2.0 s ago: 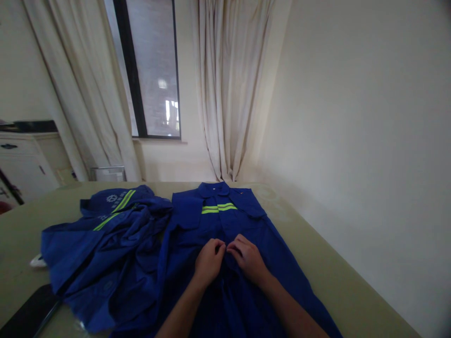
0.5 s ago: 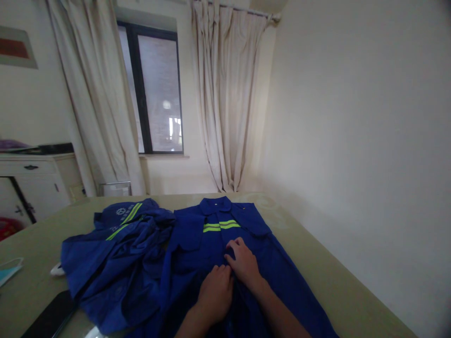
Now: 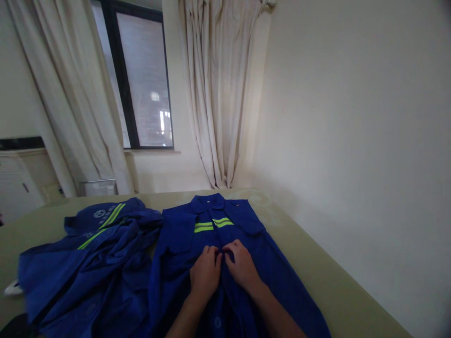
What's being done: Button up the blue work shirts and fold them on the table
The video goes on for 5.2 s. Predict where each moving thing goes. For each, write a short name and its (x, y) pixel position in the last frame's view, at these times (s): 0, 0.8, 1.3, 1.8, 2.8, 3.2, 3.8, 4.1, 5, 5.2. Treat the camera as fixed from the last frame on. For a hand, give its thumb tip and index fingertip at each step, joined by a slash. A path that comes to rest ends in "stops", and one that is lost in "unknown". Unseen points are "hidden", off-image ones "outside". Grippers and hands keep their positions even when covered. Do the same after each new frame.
blue work shirt with reflective chest stripes: (222, 261) (219, 262) (218, 263) (218, 263) (216, 271) (219, 266) stops
left hand: (217, 254)/(219, 254) (216, 248)/(220, 251) (214, 244)/(217, 246) (213, 250)/(219, 247) (211, 257)/(211, 257) (215, 239)/(214, 245) (213, 239)/(214, 242) (215, 235)/(216, 240) (215, 240)/(220, 236) (212, 243)/(220, 234)
right hand: (227, 255)/(221, 252) (223, 249)/(219, 252) (220, 249)/(217, 252) (224, 248)/(223, 251) (219, 246)/(216, 245) (227, 239)/(220, 238) (219, 242)/(216, 240) (219, 239)/(216, 238) (224, 239)/(222, 239) (222, 243)/(220, 238)

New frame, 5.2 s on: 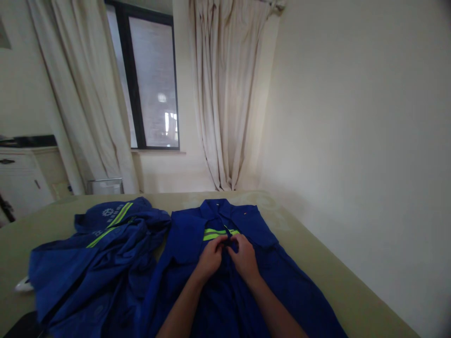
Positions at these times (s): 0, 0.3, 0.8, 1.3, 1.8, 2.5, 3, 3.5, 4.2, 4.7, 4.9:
blue work shirt with reflective chest stripes: (225, 267) (225, 268) (225, 269) (228, 264) (224, 261) (222, 259) (219, 274) (217, 272) (228, 234) (230, 240) (227, 242)
left hand: (220, 244)/(228, 236) (219, 246)/(228, 235) (221, 246)/(228, 235) (225, 251)/(228, 242) (225, 247)/(224, 234) (203, 241)/(206, 231) (160, 278)/(169, 269) outside/(233, 318) (225, 255)/(224, 237) (213, 257)/(218, 249) (216, 280)/(212, 259)
right hand: (231, 245)/(228, 240) (231, 243)/(228, 242) (231, 241)/(228, 242) (241, 236)/(239, 227) (220, 223)/(220, 220) (228, 312)/(223, 275) (231, 297)/(226, 270) (236, 298)/(230, 277) (238, 225)/(233, 224) (220, 282)/(222, 259) (228, 274)/(224, 258)

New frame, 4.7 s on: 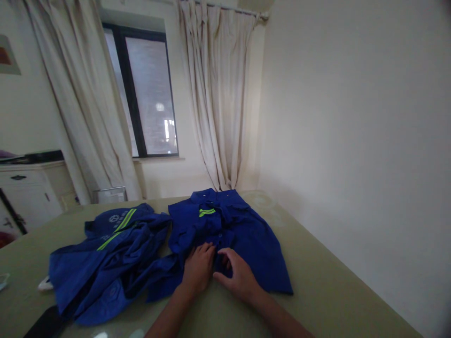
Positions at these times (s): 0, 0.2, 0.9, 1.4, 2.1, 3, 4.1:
left hand: (211, 256)/(216, 249) (213, 276)/(210, 258) (217, 283)/(220, 290) (212, 259)/(211, 264) (212, 259)/(215, 263) (217, 262)/(218, 266) (218, 265)/(218, 267)
right hand: (217, 277)/(218, 256) (224, 270)/(220, 256) (233, 248)/(238, 250) (228, 256)/(228, 249) (226, 259)/(222, 249) (222, 264)/(216, 258) (220, 264)/(220, 263)

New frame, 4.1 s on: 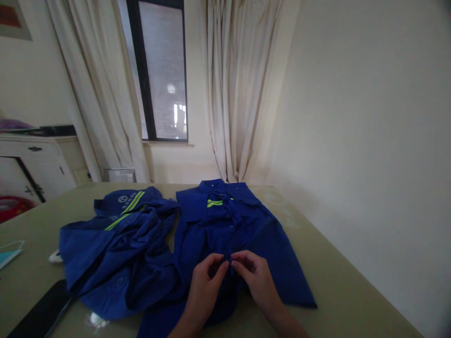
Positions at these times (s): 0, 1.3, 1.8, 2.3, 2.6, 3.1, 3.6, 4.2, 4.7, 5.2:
blue work shirt with reflective chest stripes: (231, 240) (231, 243) (242, 266) (240, 261) (228, 264) (230, 266) (144, 174) (112, 250) (112, 250) (117, 251)
left hand: (229, 262)/(228, 263) (223, 258)/(224, 243) unknown
right hand: (231, 262)/(230, 259) (269, 248)/(269, 239) (262, 241)/(258, 240) unknown

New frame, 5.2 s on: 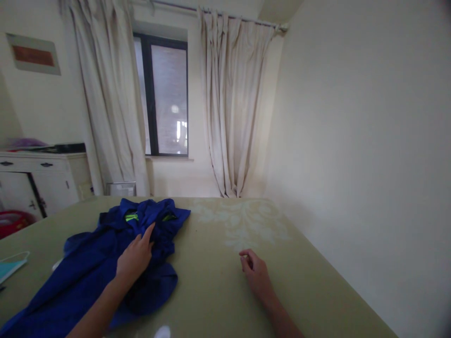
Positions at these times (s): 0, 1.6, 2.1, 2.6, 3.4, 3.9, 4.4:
blue work shirt with reflective chest stripes: (116, 258) (229, 269) (219, 272) (218, 274) (219, 247) (226, 242) (228, 277)
left hand: (150, 239)/(151, 223) (171, 227)/(175, 222) (179, 262)/(183, 265) unknown

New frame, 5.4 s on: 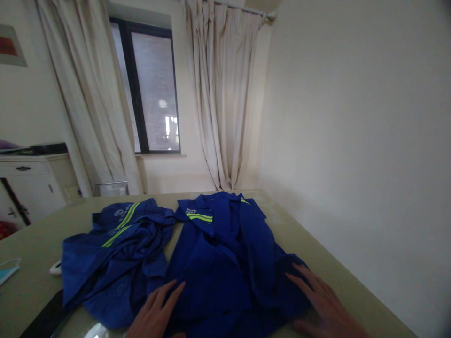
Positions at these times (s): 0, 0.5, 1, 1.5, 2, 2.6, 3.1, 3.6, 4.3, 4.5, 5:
blue work shirt with reflective chest stripes: (227, 261) (228, 261) (227, 269) (224, 249) (223, 240) stops
left hand: (177, 332)/(188, 288) (136, 297)/(154, 280) unknown
right hand: (297, 316)/(287, 274) (332, 280)/(321, 268) (296, 291)/(291, 275) (233, 231)/(237, 220) (235, 217)/(240, 212) (237, 266)/(237, 255) (240, 247)/(240, 250) (250, 235)/(247, 238) (233, 258)/(229, 256) (230, 262)/(224, 255) (224, 262)/(226, 263)

